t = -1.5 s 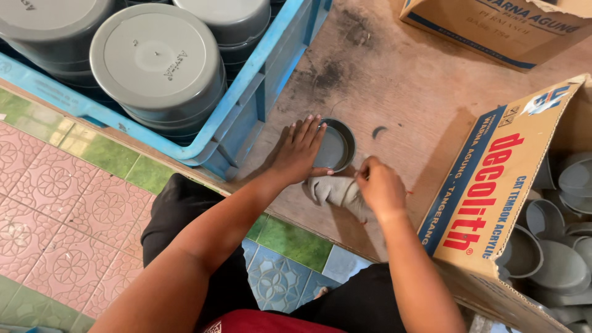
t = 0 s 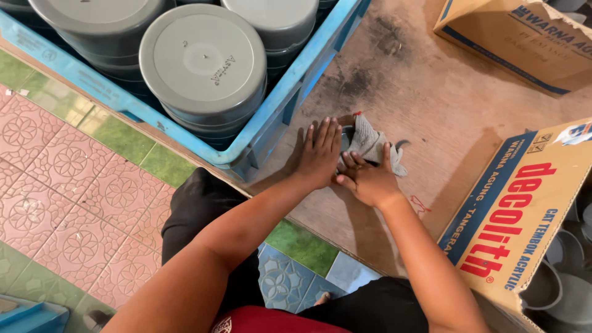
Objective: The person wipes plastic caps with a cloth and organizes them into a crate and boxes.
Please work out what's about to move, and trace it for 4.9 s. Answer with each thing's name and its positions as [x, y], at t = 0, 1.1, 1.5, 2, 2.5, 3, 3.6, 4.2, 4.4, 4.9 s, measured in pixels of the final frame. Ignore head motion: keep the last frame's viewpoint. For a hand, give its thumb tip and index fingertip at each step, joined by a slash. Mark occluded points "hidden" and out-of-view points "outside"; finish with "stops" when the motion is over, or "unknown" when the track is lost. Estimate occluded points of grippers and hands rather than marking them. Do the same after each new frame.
left hand: [341, 174]/[339, 127] [343, 168]/[340, 126] [346, 180]/[342, 126] [345, 179]/[344, 126] [348, 180]/[344, 125] [347, 179]/[345, 125] [345, 168]/[344, 125] [355, 172]/[345, 125] [351, 174]/[344, 127] [351, 173]/[345, 125]
right hand: [335, 175]/[339, 163] [327, 163]/[336, 151] [338, 148]/[346, 137] [334, 148]/[346, 138] [337, 148]/[348, 138] [329, 153]/[341, 146] [334, 163]/[344, 167] [322, 161]/[334, 153] [338, 167]/[346, 161] [326, 162]/[338, 155]

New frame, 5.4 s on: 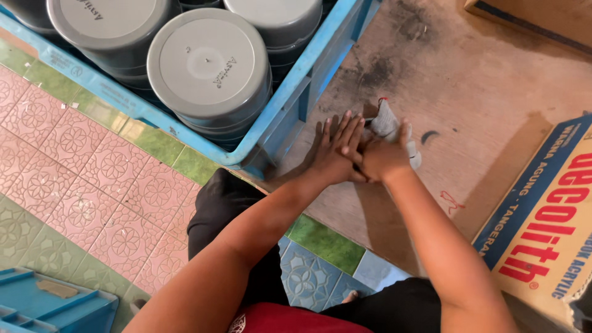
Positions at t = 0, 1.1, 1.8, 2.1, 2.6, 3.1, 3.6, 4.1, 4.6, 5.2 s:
gray knit glove cloth: [389, 131] [395, 136] [397, 149] [400, 148] [396, 151] [401, 145] [391, 143] [402, 142] [402, 148] [395, 142]
left hand: [372, 179]/[362, 120] [364, 173]/[359, 120] [367, 172]/[362, 117] [362, 165]/[362, 119] [366, 171]/[360, 119] [366, 176]/[361, 120] [358, 162]/[360, 119] [368, 178]/[361, 120] [366, 161]/[364, 120] [367, 177]/[355, 119]
right hand: [338, 152]/[354, 141] [340, 143]/[358, 140] [358, 165]/[368, 138] [340, 160]/[356, 154] [344, 157]/[355, 151] [356, 162]/[374, 155] [351, 168]/[360, 160] [354, 147]/[372, 133] [343, 158]/[354, 150] [348, 158]/[356, 144]

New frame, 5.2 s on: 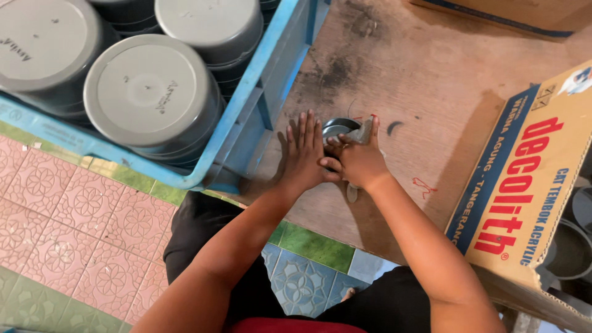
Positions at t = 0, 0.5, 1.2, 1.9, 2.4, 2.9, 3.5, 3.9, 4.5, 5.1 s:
gray knit glove cloth: [361, 139] [372, 146] [373, 143] [370, 144] [371, 139] [367, 150] [377, 150] [377, 149] [375, 159] [364, 161]
left hand: [338, 176]/[319, 121] [335, 178]/[322, 121] [336, 174]/[322, 120] [331, 169]/[319, 121] [344, 175]/[320, 120] [324, 159]/[321, 118] [337, 175]/[320, 118] [343, 174]/[319, 119] [324, 167]/[320, 119] [332, 172]/[321, 120]
right hand: [318, 160]/[324, 145] [313, 158]/[320, 142] [315, 155]/[324, 138] [308, 168]/[320, 153] [316, 143]/[336, 129] [316, 167]/[325, 164] [320, 142]/[344, 127] [337, 135]/[349, 138] [339, 151]/[347, 148] [331, 149]/[347, 136]

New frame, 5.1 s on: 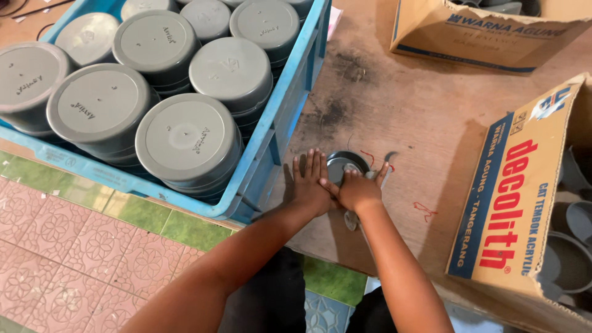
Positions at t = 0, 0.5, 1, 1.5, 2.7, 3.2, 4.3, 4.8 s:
gray knit glove cloth: [366, 190] [357, 197] [364, 177] [363, 178] [363, 198] [361, 208] [400, 188] [400, 188]
left hand: [337, 201]/[323, 155] [338, 201]/[323, 153] [337, 201]/[323, 154] [335, 204]/[323, 155] [341, 206]/[324, 156] [350, 207]/[324, 157] [345, 209]/[325, 155] [332, 192]/[334, 144]
right hand: [335, 180]/[348, 168] [323, 187]/[334, 183] [323, 184]/[331, 172] [323, 185]/[334, 174] [326, 187]/[334, 174] [366, 219]/[368, 186] [348, 207]/[358, 158] [348, 198]/[364, 147]

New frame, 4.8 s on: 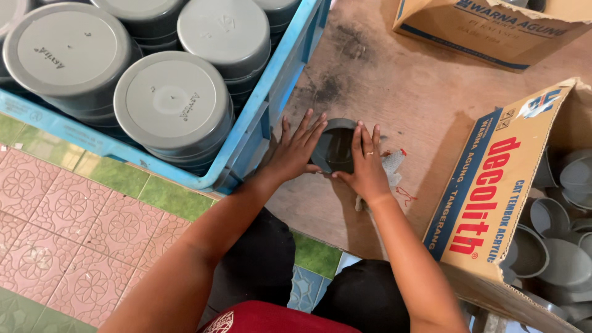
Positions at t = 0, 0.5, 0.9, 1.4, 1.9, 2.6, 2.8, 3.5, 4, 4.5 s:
small gray plastic cap: [336, 148] [343, 158] [335, 153] [324, 155] stops
gray knit glove cloth: [388, 171] [388, 171] [388, 171] [388, 171] [383, 167] [367, 154] [366, 168] [365, 168] [363, 170] [356, 154]
left hand: [319, 171]/[327, 122] [323, 191]/[335, 140] [333, 186]/[327, 129] [325, 179]/[315, 138] [324, 178]/[312, 135] [322, 179]/[314, 135] [321, 180]/[317, 136] [318, 183]/[317, 137] [323, 179]/[319, 137] [321, 176]/[316, 134]
right hand: [334, 178]/[356, 128] [370, 140]/[368, 133] [329, 172]/[339, 157] [337, 169]/[340, 153] [361, 159]/[357, 148] [309, 164]/[328, 136] [307, 190]/[331, 160] [307, 183]/[329, 154] [308, 202]/[330, 168] [302, 184]/[315, 153]

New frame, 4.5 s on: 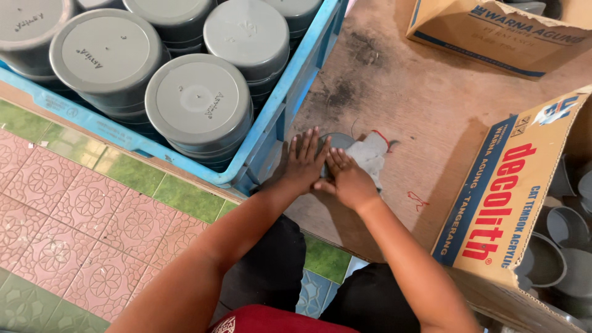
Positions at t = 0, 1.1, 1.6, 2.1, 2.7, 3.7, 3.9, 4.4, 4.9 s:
gray knit glove cloth: [368, 156] [375, 170] [378, 155] [373, 155] [367, 161] [371, 156] [379, 162] [368, 174] [371, 154]
left hand: [333, 178]/[329, 137] [340, 182]/[324, 137] [338, 181]/[322, 132] [341, 193]/[329, 131] [335, 193]/[332, 133] [342, 191]/[333, 132] [342, 192]/[332, 134] [336, 198]/[334, 132] [342, 191]/[334, 132]
right hand: [314, 185]/[328, 155] [322, 203]/[340, 170] [328, 163]/[344, 137] [317, 173]/[332, 142] [320, 197]/[323, 166] [323, 173]/[327, 151] [335, 174]/[346, 151] [332, 212]/[329, 185] [321, 171]/[327, 151]

